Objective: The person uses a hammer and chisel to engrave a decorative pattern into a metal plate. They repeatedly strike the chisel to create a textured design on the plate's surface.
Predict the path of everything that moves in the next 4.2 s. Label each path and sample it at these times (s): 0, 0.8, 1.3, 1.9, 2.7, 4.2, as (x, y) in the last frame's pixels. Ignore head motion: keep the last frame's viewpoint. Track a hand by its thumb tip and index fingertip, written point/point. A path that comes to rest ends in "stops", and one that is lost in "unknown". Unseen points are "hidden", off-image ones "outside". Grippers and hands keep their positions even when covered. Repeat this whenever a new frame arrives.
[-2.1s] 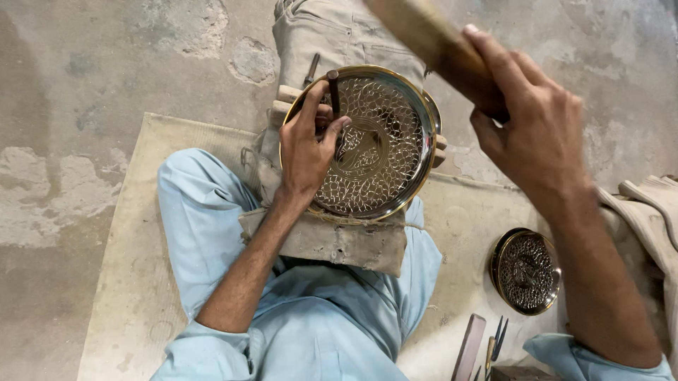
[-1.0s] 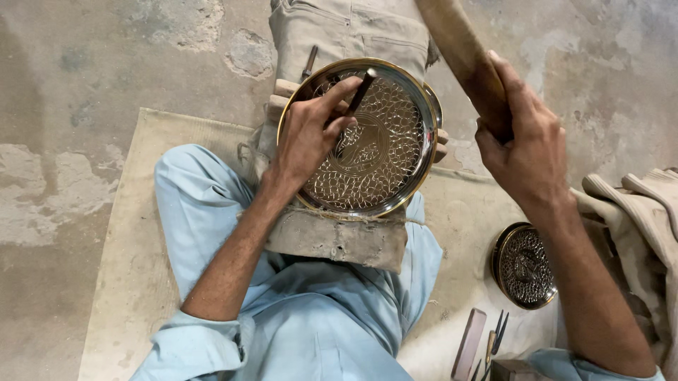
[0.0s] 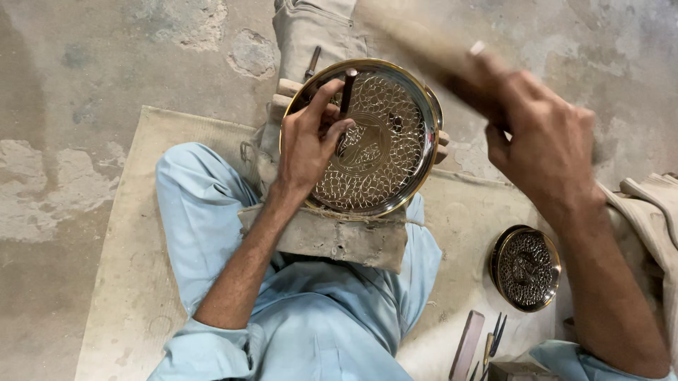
wooden mallet stick: (466, 76) (478, 81) (486, 51) (464, 73) (429, 52) (467, 110)
dark metal chisel: (345, 102) (349, 96) (339, 99) (329, 105) (320, 111) (359, 103)
left hand: (352, 122)/(342, 84) (351, 115)/(349, 75) (341, 115)/(337, 80) (335, 117)/(319, 82) (330, 120)/(316, 94) (353, 119)/(368, 79)
right hand: (494, 109)/(490, 52) (498, 99)/(486, 50) (501, 86)/(496, 17) (474, 79)/(436, 22) (465, 60)/(439, 12) (492, 131)/(492, 85)

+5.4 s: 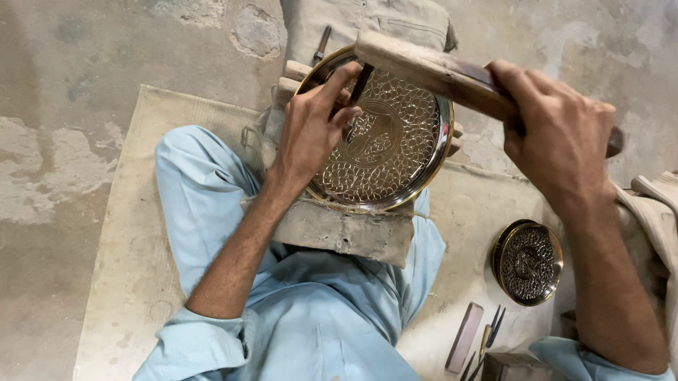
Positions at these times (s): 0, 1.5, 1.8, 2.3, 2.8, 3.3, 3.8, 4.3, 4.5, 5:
wooden mallet stick: (485, 91) (462, 49) (430, 60) (413, 53) (428, 36) (409, 34) (406, 36) (467, 46) (460, 57) (506, 88)
dark metal chisel: (356, 91) (327, 101) (314, 108) (310, 105) (308, 105) (306, 105) (308, 98) (329, 91) (339, 89) (368, 99)
left hand: (356, 106)/(361, 68) (338, 115)/(320, 83) (330, 112)/(314, 100) (329, 109)/(302, 91) (326, 107)/(303, 93) (325, 106)/(299, 91) (328, 105)/(304, 92) (340, 110)/(324, 74) (343, 107)/(335, 72) (358, 117)/(373, 77)
right hand: (514, 108)/(511, 62) (473, 60)/(449, 39) (449, 49)/(442, 34) (454, 57)/(452, 28) (468, 55)/(447, 11) (447, 45)/(433, 8) (444, 45)/(423, 22) (473, 69)/(467, 29) (496, 70)/(479, 30) (500, 120)/(505, 87)

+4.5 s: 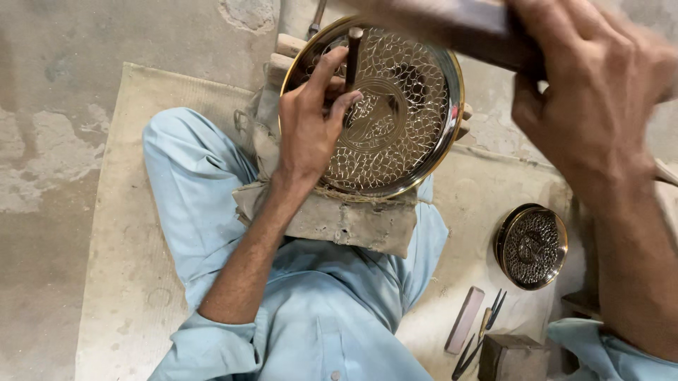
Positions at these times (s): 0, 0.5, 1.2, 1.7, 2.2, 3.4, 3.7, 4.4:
wooden mallet stick: (498, 37) (543, 73) (485, 80) (479, 59) (491, 66) (506, 78) (513, 76) (506, 64)
dark metal chisel: (351, 68) (384, 80) (334, 80) (332, 85) (353, 78) (352, 81) (344, 81) (343, 85)
left hand: (355, 88)/(347, 48) (371, 100)/(392, 56) (348, 99)/(330, 59) (348, 101)/(322, 59) (353, 97)/(348, 54) (351, 100)/(350, 59) (352, 99)/(339, 58) (347, 98)/(340, 58)
right hand: (538, 53)/(526, 5) (531, 109)/(543, 72) (506, 122)/(519, 63) (511, 69)/(508, 6) (515, 82)/(499, 30) (526, 91)/(514, 41) (536, 97)/(521, 43) (536, 85)/(534, 26)

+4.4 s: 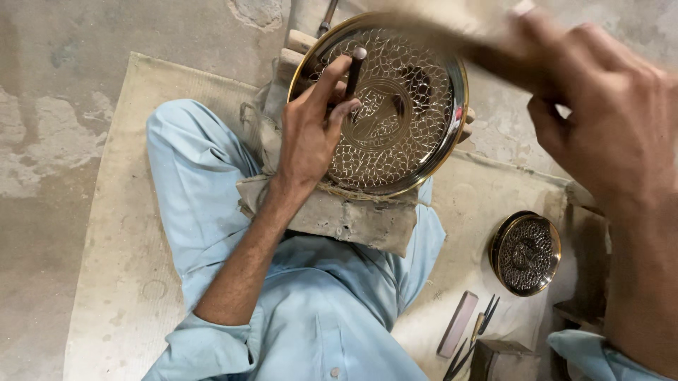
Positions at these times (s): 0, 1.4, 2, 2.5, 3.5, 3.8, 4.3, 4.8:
wooden mallet stick: (514, 66) (436, 57) (489, 81) (505, 90) (502, 90) (502, 85) (507, 71) (509, 75)
dark metal chisel: (352, 83) (324, 99) (331, 98) (363, 82) (353, 87) (347, 94) (345, 97) (344, 102)
left hand: (355, 96)/(350, 56) (343, 106)/(321, 92) (347, 103)/(322, 79) (361, 104)/(362, 64) (357, 103)/(352, 65) (356, 108)/(341, 65) (351, 112)/(340, 73) (356, 114)/(342, 81)
right hand: (542, 88)/(543, 29) (479, 58)/(431, 15) (519, 80)/(462, 47) (519, 122)/(507, 67) (529, 100)/(526, 42) (538, 96)/(512, 54) (536, 96)/(525, 46) (531, 94)/(506, 48)

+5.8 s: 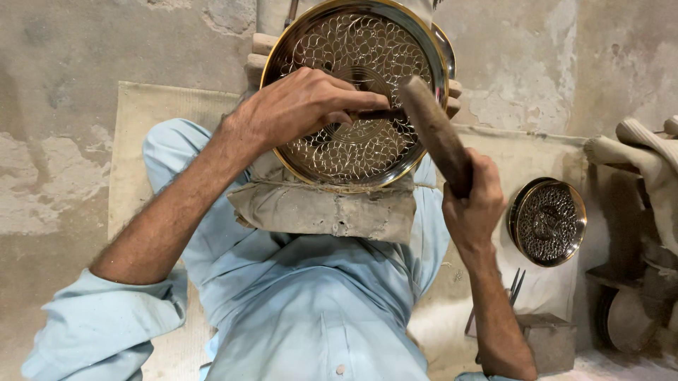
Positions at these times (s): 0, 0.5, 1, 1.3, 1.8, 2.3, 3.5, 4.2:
wooden mallet stick: (445, 145) (445, 133) (460, 123) (455, 137) (476, 130) (495, 79) (494, 142) (463, 140)
dark metal chisel: (376, 114) (364, 102) (360, 101) (370, 107) (324, 18) (335, 30) (413, 76) (413, 76)
left hand: (347, 127)/(390, 98) (346, 118)/(378, 84) (344, 119)/(368, 78) (347, 125)/(378, 90) (332, 41)/outside (338, 64)/outside (380, 83)/(437, 60) (384, 75)/(434, 55)
right hand: (452, 180)/(467, 158) (459, 178)/(467, 145) (461, 166)/(473, 134) (463, 177)/(479, 147) (435, 165)/(458, 145) (445, 119)/(474, 100) (442, 170)/(465, 161) (434, 171)/(455, 165)

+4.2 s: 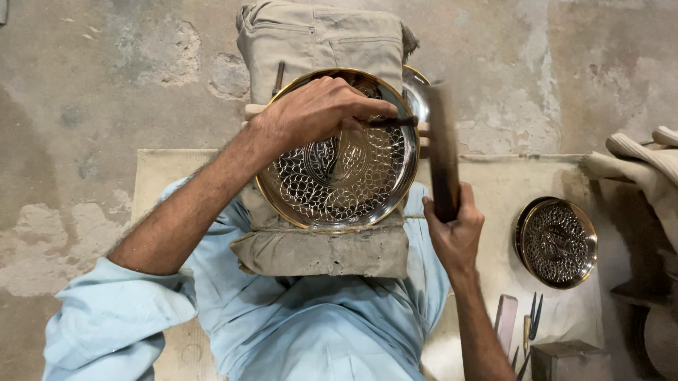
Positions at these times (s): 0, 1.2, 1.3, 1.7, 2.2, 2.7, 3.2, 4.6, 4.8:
wooden mallet stick: (445, 169) (446, 169) (472, 167) (446, 162) (456, 119) (457, 69) (464, 76) (477, 100) (480, 124)
dark metal chisel: (386, 123) (379, 119) (379, 122) (379, 117) (359, 100) (326, 99) (314, 104) (365, 101) (370, 105)
left hand: (362, 125)/(399, 104) (357, 129)/(393, 104) (355, 128)/(392, 106) (356, 129)/(388, 101) (343, 119)/(360, 82) (336, 115)/(320, 81) (332, 119)/(304, 87) (351, 120)/(365, 87) (352, 126)/(372, 89)
right hand: (425, 200)/(443, 192) (430, 202)/(447, 193) (434, 199)/(452, 187) (440, 194)/(456, 180) (475, 149)/(485, 101) (470, 82)/(431, 34) (464, 76)/(414, 29) (482, 149)/(479, 95) (472, 175)/(482, 122)

